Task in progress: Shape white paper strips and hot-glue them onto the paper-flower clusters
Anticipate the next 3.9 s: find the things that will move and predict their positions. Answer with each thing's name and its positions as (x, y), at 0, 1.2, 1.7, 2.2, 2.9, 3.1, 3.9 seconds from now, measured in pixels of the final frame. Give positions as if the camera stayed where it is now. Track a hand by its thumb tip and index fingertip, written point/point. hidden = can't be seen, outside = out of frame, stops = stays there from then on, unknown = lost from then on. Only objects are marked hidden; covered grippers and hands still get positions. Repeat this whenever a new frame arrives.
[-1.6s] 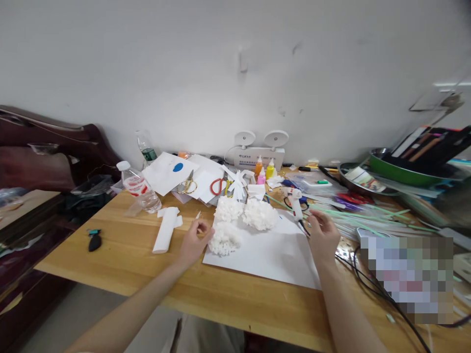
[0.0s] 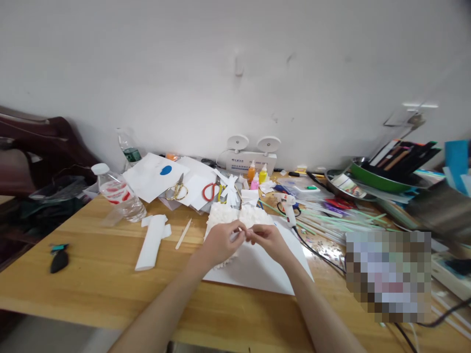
left hand: (243, 232)/(246, 234) (244, 240)/(245, 246) (244, 239)/(244, 247) (243, 238)/(245, 241) (239, 237)/(240, 240) (242, 238)/(243, 241) (242, 240)/(247, 242)

